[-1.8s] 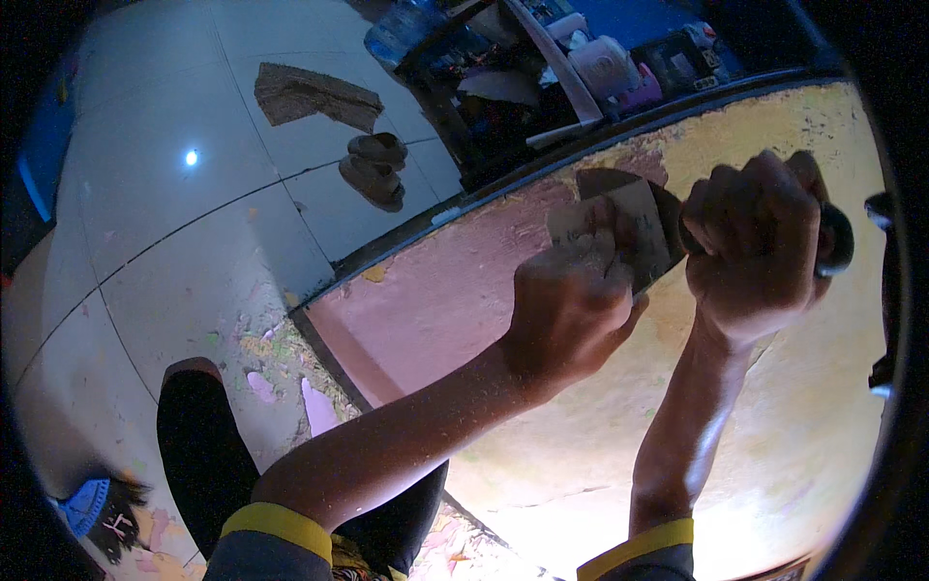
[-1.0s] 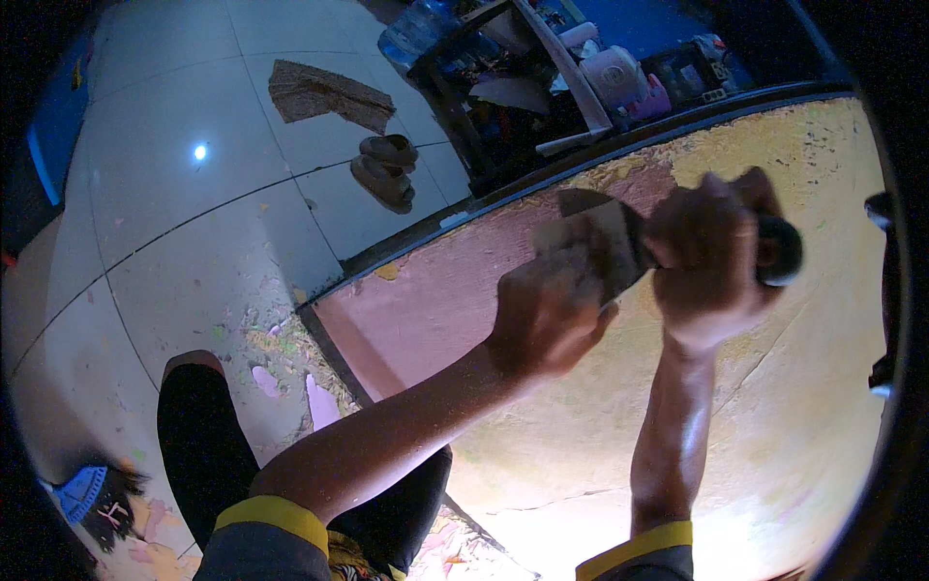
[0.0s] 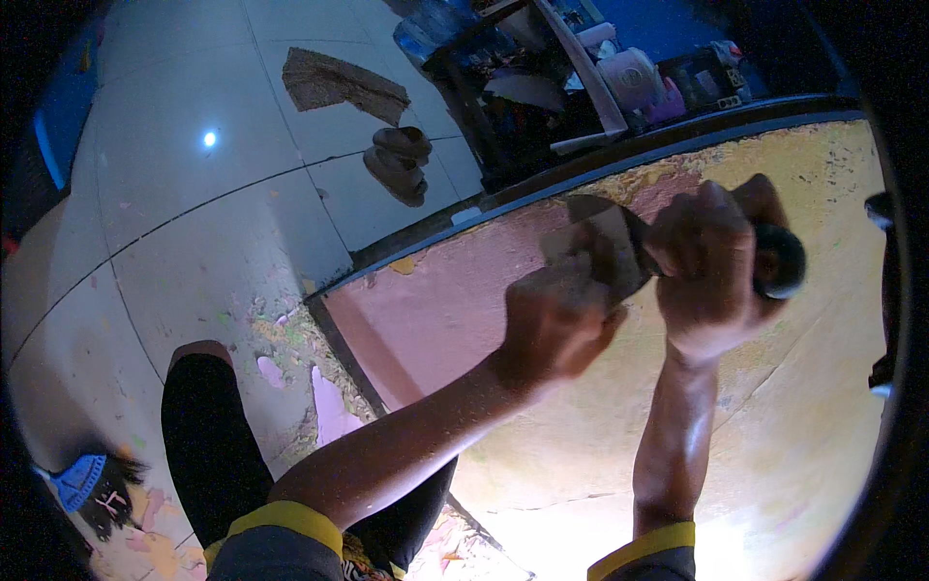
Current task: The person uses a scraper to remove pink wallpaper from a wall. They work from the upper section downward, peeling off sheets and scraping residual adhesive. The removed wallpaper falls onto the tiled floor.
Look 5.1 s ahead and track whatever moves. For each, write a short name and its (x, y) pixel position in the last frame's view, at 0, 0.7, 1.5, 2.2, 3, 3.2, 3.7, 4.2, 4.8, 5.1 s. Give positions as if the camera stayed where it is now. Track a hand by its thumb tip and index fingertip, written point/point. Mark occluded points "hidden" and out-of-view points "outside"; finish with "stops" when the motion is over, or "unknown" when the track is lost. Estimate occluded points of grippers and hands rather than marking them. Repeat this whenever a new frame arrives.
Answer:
metal scraper with black handle: (656, 251) (643, 247) (579, 259) (563, 257) (516, 262) (501, 263) (534, 271) (516, 267) (545, 268) (515, 262)
small flat rectangular scraping blade: (594, 253) (579, 256) (534, 269) (530, 268) (494, 274) (484, 273) (505, 285) (492, 274) (505, 281) (490, 270)
left hand: (615, 304)/(616, 258) (590, 308)/(581, 286) (560, 300)/(545, 302) (551, 300)/(532, 297) (524, 306)/(513, 293) (515, 303)/(502, 286) (523, 316)/(510, 302) (519, 307)/(504, 296) (526, 314)/(505, 314) (517, 305)/(505, 293)
right hand: (702, 206)/(698, 203) (670, 193)/(668, 213) (618, 198)/(630, 235) (576, 195)/(593, 216) (544, 211)/(555, 240) (525, 207)/(536, 234) (555, 209)/(560, 238) (540, 213)/(557, 229) (556, 220)/(564, 239) (546, 208)/(558, 237)

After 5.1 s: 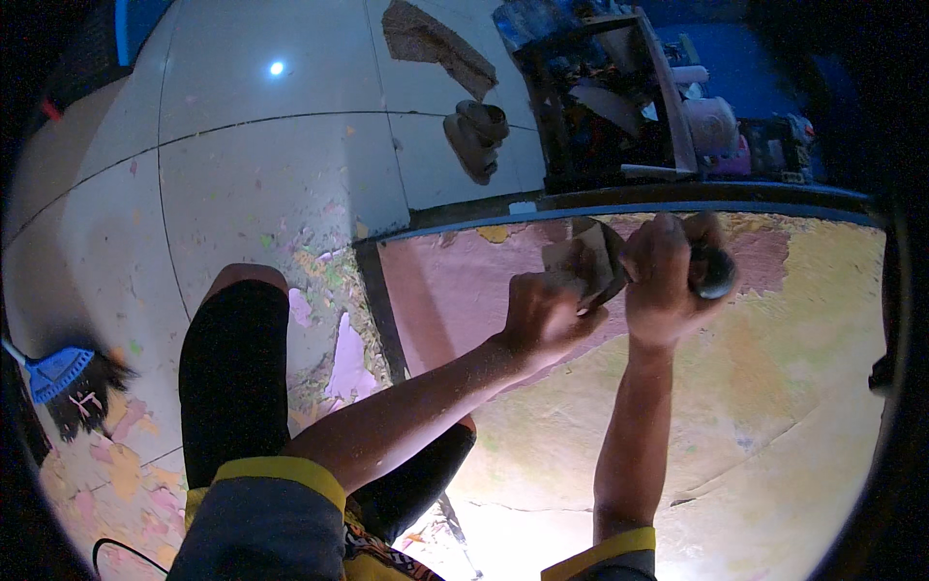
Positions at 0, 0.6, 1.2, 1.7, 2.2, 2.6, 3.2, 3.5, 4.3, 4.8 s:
metal scraper with black handle: (630, 260) (614, 260) (636, 266) (608, 267) (580, 259) (581, 264) (592, 267) (570, 262) (567, 261) (558, 273)
small flat rectangular scraping blade: (579, 263) (562, 266) (585, 268) (560, 267) (536, 268) (546, 277) (554, 282) (530, 274) (537, 270) (529, 281)
left hand: (595, 303)/(587, 288) (590, 310)/(569, 299) (592, 310)/(579, 294) (579, 312)/(568, 290) (563, 314)/(547, 296) (562, 323)/(551, 302) (568, 326)/(547, 309) (560, 314)/(542, 296) (545, 308)/(532, 298) (544, 326)/(535, 294)
right hand: (671, 221)/(673, 250) (648, 220)/(653, 235) (662, 221)/(664, 238) (647, 234)/(648, 258) (618, 226)/(631, 236) (616, 234)/(619, 253) (616, 236)/(618, 260) (609, 230)/(609, 247) (590, 227)/(589, 257) (597, 256)/(600, 279)

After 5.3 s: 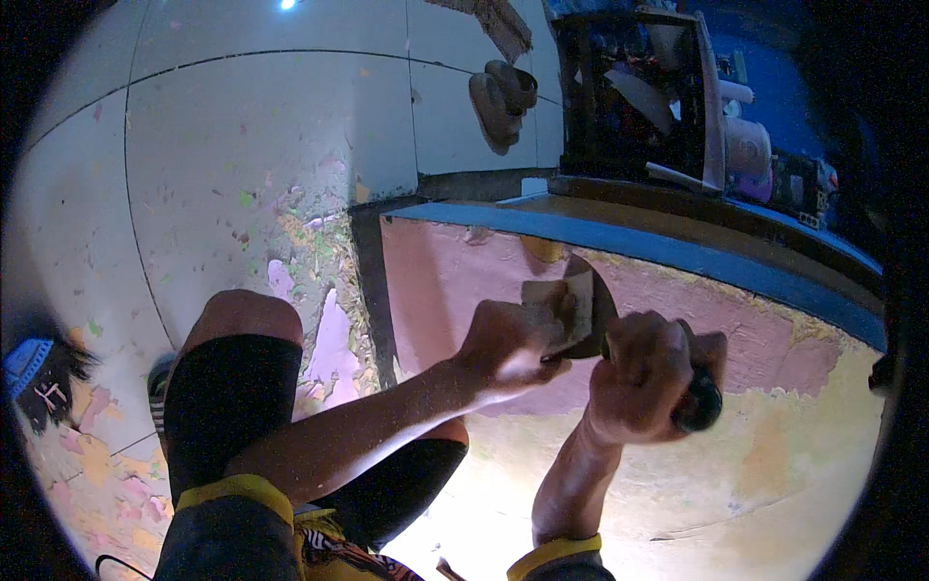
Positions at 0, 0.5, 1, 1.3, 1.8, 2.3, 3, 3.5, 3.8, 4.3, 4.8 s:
metal scraper with black handle: (621, 337) (636, 352) (628, 346) (633, 345) (630, 343) (594, 326) (563, 312) (554, 303) (525, 297) (540, 310) (550, 315)
small flat rectangular scraping blade: (559, 308) (575, 312) (565, 309) (571, 308) (565, 309) (536, 303) (519, 288) (511, 287) (494, 288) (508, 295) (516, 293)
left hand: (562, 360)/(560, 328) (564, 366)/(566, 334) (555, 358)/(565, 317) (561, 361)/(564, 326) (560, 361)/(565, 317) (546, 356)/(553, 322) (529, 335)/(525, 308) (529, 333)/(519, 318) (516, 333)/(511, 308) (523, 332)/(514, 315) (522, 334)/(510, 319)
right hand: (685, 331)/(672, 359) (689, 351)/(674, 376) (683, 334)/(666, 358) (678, 336)/(666, 360) (689, 357)/(677, 368) (652, 324)/(647, 352) (609, 309)/(602, 325) (607, 287)/(597, 315) (566, 276)/(559, 300) (566, 289)/(560, 313) (576, 301)/(568, 329)

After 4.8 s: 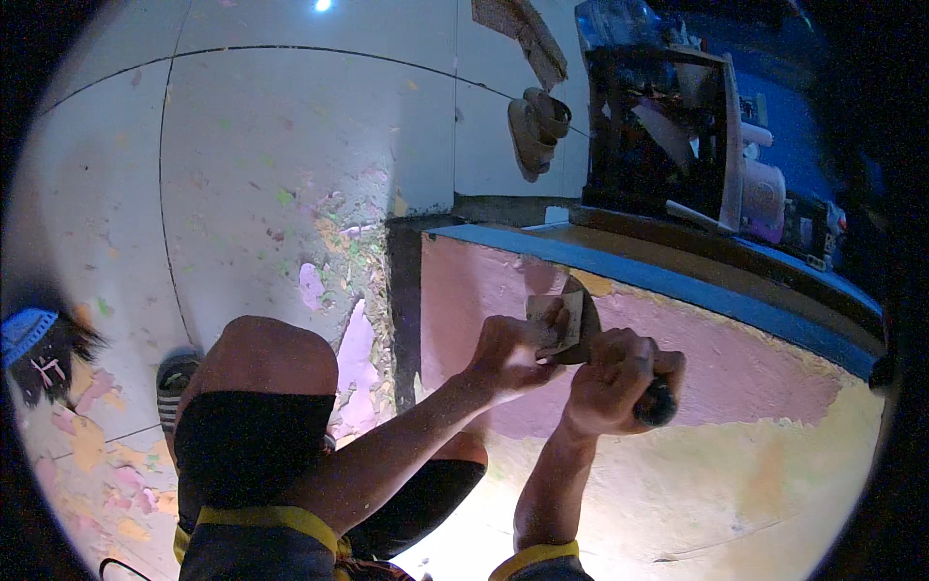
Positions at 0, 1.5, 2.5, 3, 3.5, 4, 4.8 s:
metal scraper with black handle: (601, 346) (547, 363) (413, 379) (427, 408) (500, 478) (500, 479) (502, 486)
small flat rectangular scraping blade: (555, 321) (510, 326) (328, 329) (340, 318) (424, 358) (481, 433) (474, 403)
left hand: (557, 360)/(546, 346) (516, 357)/(511, 334) (317, 338)/(318, 323) (335, 329)/(338, 317) (431, 387)/(425, 359) (482, 457)/(493, 416) (458, 413)/(489, 393)
right hand: (625, 334)/(615, 359) (565, 372)/(561, 371) (415, 400)/(414, 381) (427, 433)/(428, 407) (492, 504)/(505, 490) (490, 500)/(507, 490) (494, 508)/(509, 498)

